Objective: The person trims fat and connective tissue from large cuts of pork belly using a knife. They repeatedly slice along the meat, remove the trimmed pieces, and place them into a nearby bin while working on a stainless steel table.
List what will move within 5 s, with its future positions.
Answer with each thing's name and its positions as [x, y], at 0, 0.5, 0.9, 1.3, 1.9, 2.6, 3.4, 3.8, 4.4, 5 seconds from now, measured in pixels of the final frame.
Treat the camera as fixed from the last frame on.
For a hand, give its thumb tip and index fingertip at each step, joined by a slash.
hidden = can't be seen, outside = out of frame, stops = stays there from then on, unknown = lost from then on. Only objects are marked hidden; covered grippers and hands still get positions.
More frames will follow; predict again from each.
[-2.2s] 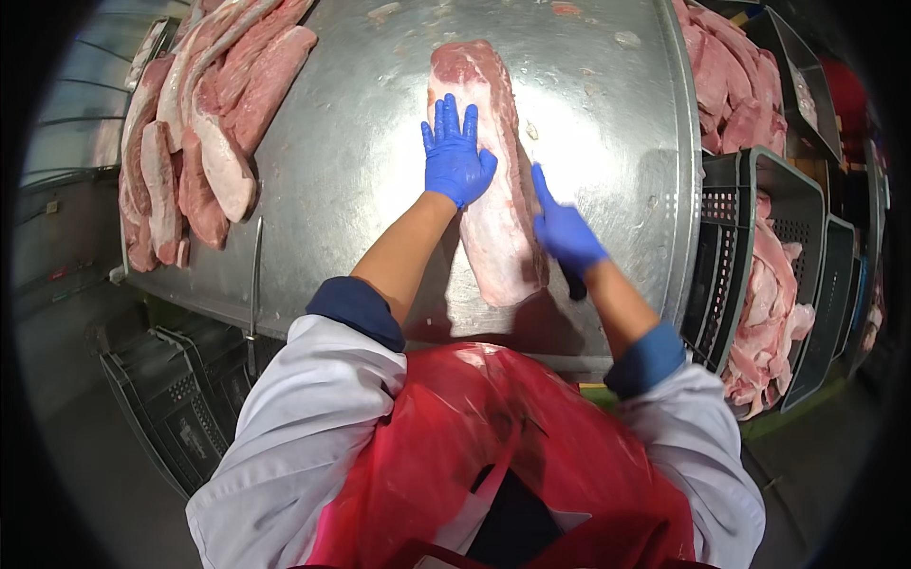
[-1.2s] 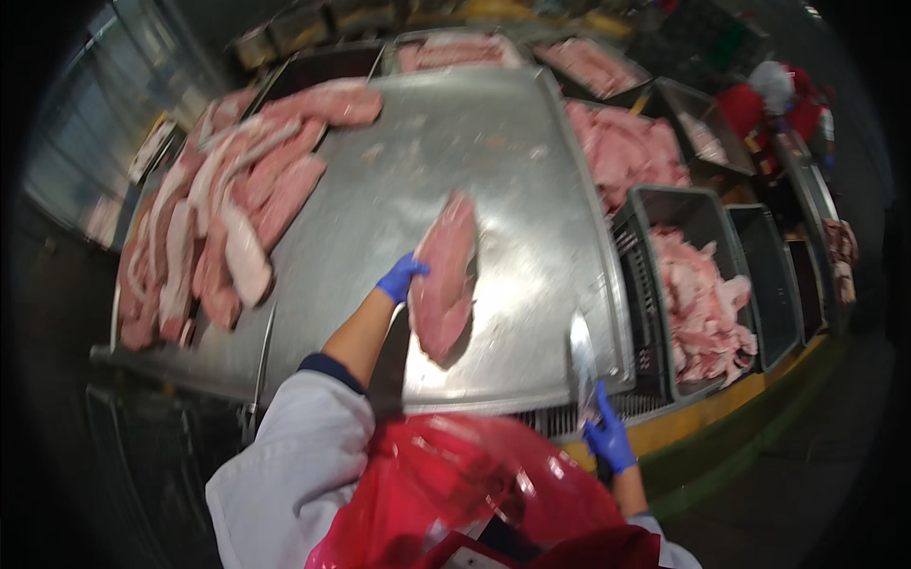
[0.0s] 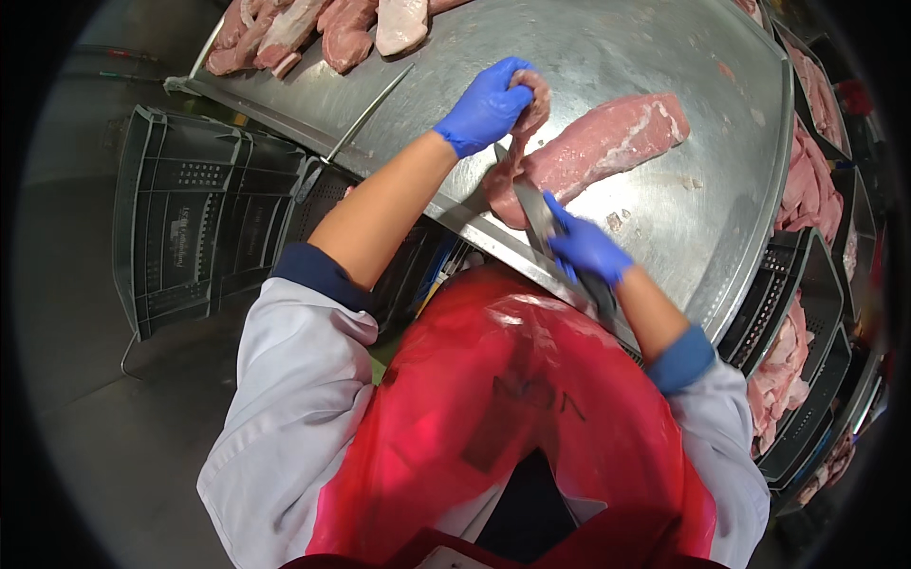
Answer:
black-handled knife: [547, 235] [477, 211] [661, 76] [678, 156] [608, 47] [662, 159] [594, 98] [597, 125] [581, 169] [546, 245]
thick strip of pork trimming: [527, 125] [331, 147] [359, 219] hidden hidden hidden hidden hidden hidden hidden
thin strip of pork trimming: hidden hidden hidden hidden hidden hidden [573, 90] [578, 87] [562, 90] [510, 68]
left hand: [531, 100]/[543, 94] [242, 113]/[263, 119] [344, 231]/[330, 205] [476, 122]/[487, 88] [524, 146]/[512, 125] [500, 97]/[490, 87] [577, 64]/[572, 67] [591, 59]/[587, 63] [576, 32]/[574, 38] outside
right hand: [552, 231]/[551, 184] [481, 209]/[472, 165] [659, 90]/[662, 56] [675, 167]/[693, 138] [609, 58]/[608, 25] [690, 186]/[673, 141] [602, 108]/[587, 75] [602, 132]/[591, 97] [589, 177]/[582, 138] [574, 284]/[565, 232]

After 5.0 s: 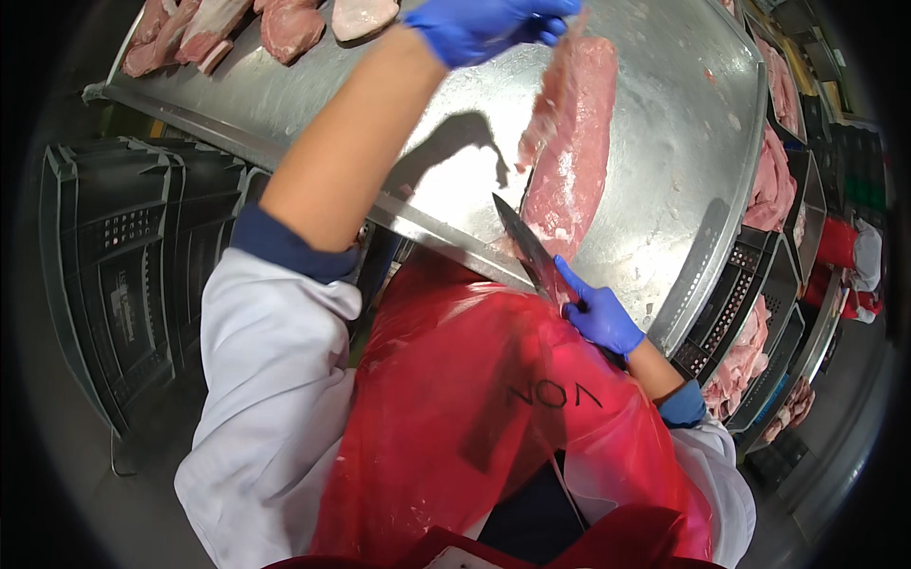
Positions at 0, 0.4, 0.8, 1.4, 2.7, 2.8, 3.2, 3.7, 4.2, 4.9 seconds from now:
black-handled knife: [542, 266] [582, 154] [590, 192] [608, 186] [547, 269] [541, 293] [524, 289] [501, 242] [594, 298] [605, 213]
thin strip of pork trimming: [549, 97] [252, 186] hidden hidden hidden hidden hidden hidden hidden hidden
short strip of pork trimming: hidden hidden hidden hidden [591, 228] [588, 224] [579, 235] [549, 274] hidden hidden
left hand: [576, 0]/[574, 6] [162, 220]/[164, 203] [272, 234]/[249, 228] [561, 176]/[540, 175] [630, 209]/[613, 200] [630, 206]/[615, 194] [623, 217]/[613, 205] [555, 242]/[556, 224] [422, 232]/[425, 212] [551, 155]/[545, 157]
right hand: [572, 304]/[561, 252] [592, 179]/[588, 138] [605, 217]/[597, 177] [612, 210]/[621, 170] [548, 263]/[557, 219] [548, 314]/[554, 269] [523, 310]/[541, 269] [499, 270]/[523, 226] [576, 326]/[614, 292] [590, 234]/[624, 202]

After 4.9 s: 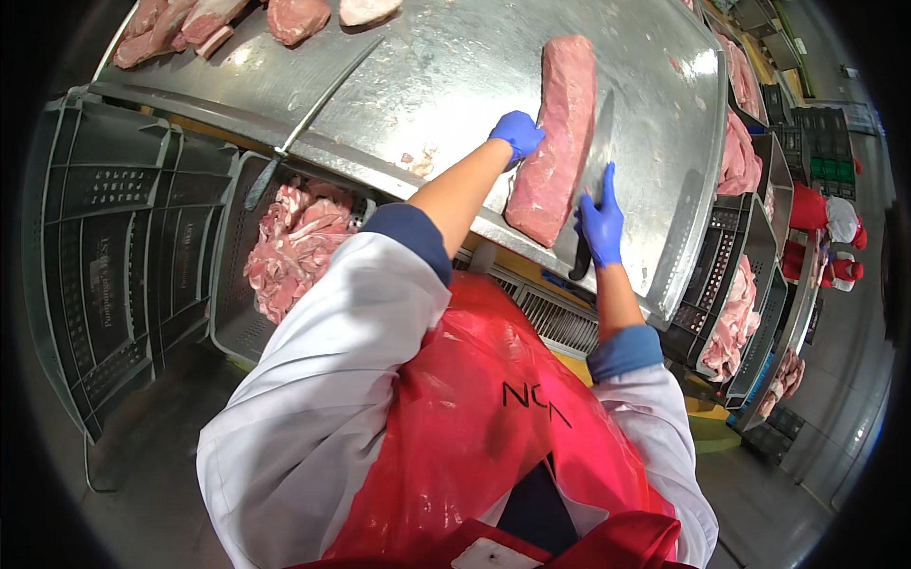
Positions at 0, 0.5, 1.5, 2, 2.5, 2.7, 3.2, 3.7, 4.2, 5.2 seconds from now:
pork loin: [557, 142] [570, 139] [586, 138] [586, 138] [586, 138] [586, 138] [586, 138] [586, 138] [586, 138] [606, 128]
black-handled knife: [596, 178] [604, 137] [577, 167] [622, 191] [571, 145] [574, 192] [608, 254] [608, 264] [659, 234] [678, 274]
small sliver of pork fat: hidden hidden hidden hidden hidden hidden [579, 194] [500, 222] hidden hidden
left hand: [539, 134]/[532, 138] [555, 149]/[552, 153] [574, 152]/[576, 154] [551, 177]/[546, 173] [534, 170]/[528, 169] [543, 165]/[536, 165] [577, 169]/[563, 167] [490, 231]/[485, 212] [568, 202]/[587, 186] [574, 77]/[558, 30]
right hand: [585, 198]/[611, 167] [600, 163]/[618, 128] [588, 186]/[587, 144] [620, 212]/[635, 168] [576, 174]/[584, 133] [583, 211]/[580, 171] [618, 262]/[608, 221] [632, 298]/[622, 253] [656, 262]/[673, 227] [664, 297]/[689, 280]

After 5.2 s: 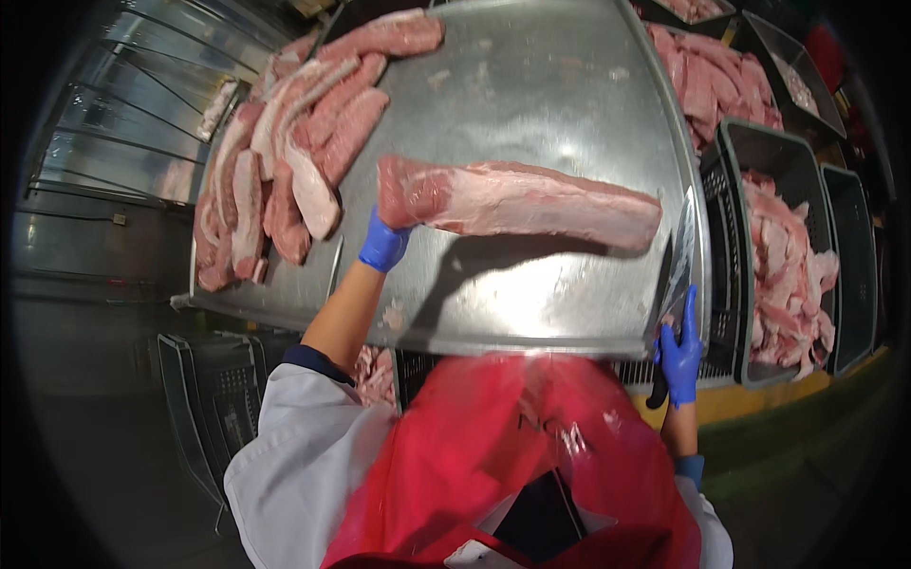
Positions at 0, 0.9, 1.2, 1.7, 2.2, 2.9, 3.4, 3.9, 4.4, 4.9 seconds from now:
pork loin: [518, 202] [509, 240] stops
black-handled knife: [673, 292] [616, 179] [648, 248] [572, 234] [562, 273] [541, 280] [540, 229] [524, 248] [525, 261] [491, 289]
small scrap of pork trimming: hidden hidden hidden hidden [543, 213] [535, 210] [495, 222] hidden hidden hidden
long wide strip of pork fat: hidden hidden hidden hidden hidden hidden hidden hidden [514, 219] [488, 241]
left hand: [425, 209]/[404, 175] [533, 286]/[534, 265] [555, 230]/[548, 225] [543, 217]/[536, 218] [550, 212]/[534, 218] [538, 204]/[529, 204] [491, 218]/[488, 217] [504, 246]/[496, 235] [549, 240]/[538, 228] [547, 244]/[532, 230]
right hand: [666, 327]/[692, 290] [608, 193]/[613, 167] [640, 263]/[650, 240] [582, 257]/[583, 218] [566, 286]/[570, 245] [539, 281]/[547, 237] [537, 243]/[544, 203] [527, 270]/[531, 232] [528, 288]/[523, 277] [491, 307]/[497, 266]

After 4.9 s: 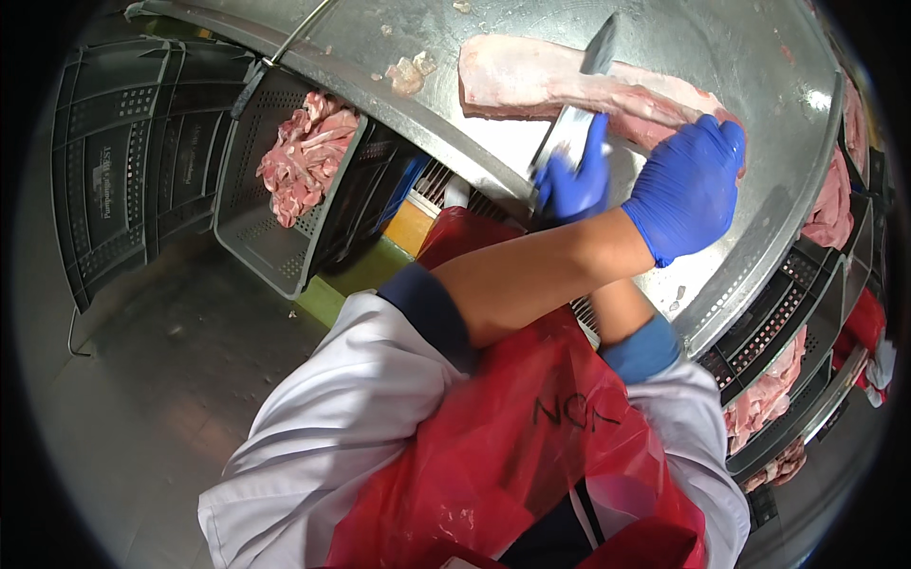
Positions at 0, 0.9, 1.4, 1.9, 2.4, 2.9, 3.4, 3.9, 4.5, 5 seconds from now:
pork loin: [601, 94] [601, 94] [601, 94] [601, 94] [598, 101] [606, 107] [619, 129] [605, 116] stops
black-handled knife: [569, 135] [478, 98] [658, 194] [684, 274] [704, 141] [657, 200] [718, 250] [672, 147] [678, 134] [685, 137]
long wide strip of pork fat: [655, 97] [646, 46] hidden hidden hidden hidden hidden hidden hidden hidden
left hand: [724, 182]/[724, 152] [826, 301]/[845, 256] unknown
right hand: [554, 155]/[596, 117] [470, 87]/[485, 66] [625, 217]/[666, 173] [668, 270]/[703, 256] [689, 166]/[725, 141] [649, 217]/[695, 188] [694, 269]/[736, 249] [662, 174]/[690, 146] [662, 159]/[699, 137] [676, 161]/[704, 132]

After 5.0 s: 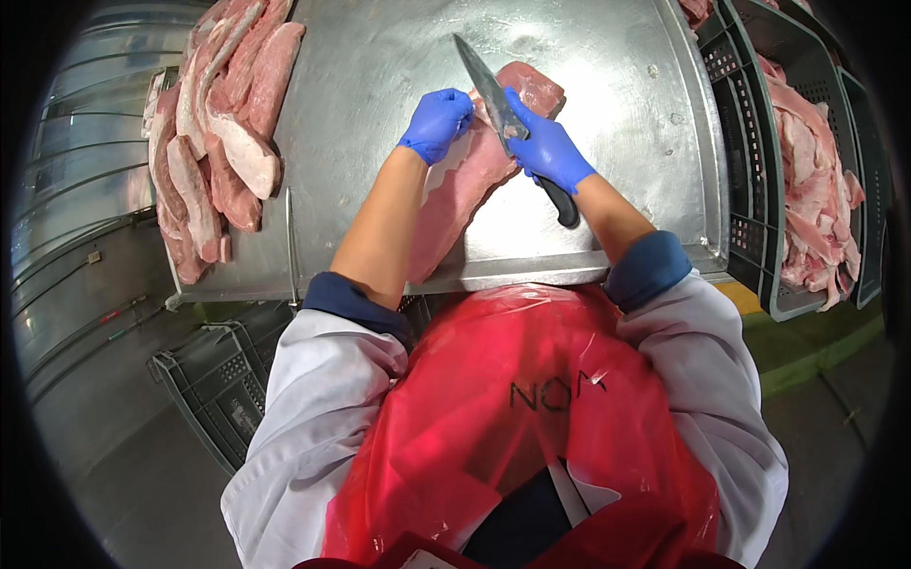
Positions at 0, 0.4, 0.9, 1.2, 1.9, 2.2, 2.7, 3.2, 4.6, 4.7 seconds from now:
black-handled knife: [507, 125] [503, 128] [522, 169] [524, 166] [509, 199] [496, 209] [455, 190] [457, 260] [540, 207] [610, 184]
long strip of connective tissue: hidden [471, 118] [462, 114] [457, 111] [457, 123] [449, 122] [435, 140] [374, 195] [130, 253] [112, 57]
left hand: [471, 105]/[471, 111] [485, 88]/[486, 95] [464, 77]/[461, 83] [456, 70]/[453, 76] [447, 63]/[444, 69] [443, 58]/[439, 61] [437, 44]/[434, 49] [339, 57]/[329, 71] unknown
right hand: [518, 150]/[518, 100] [509, 155]/[511, 107] [528, 182]/[512, 131] [533, 181]/[509, 134] [516, 208]/[498, 158] [504, 220]/[488, 172] [464, 208]/[454, 160] [458, 264]/[448, 215] [548, 240]/[548, 201] [607, 222]/[616, 175]

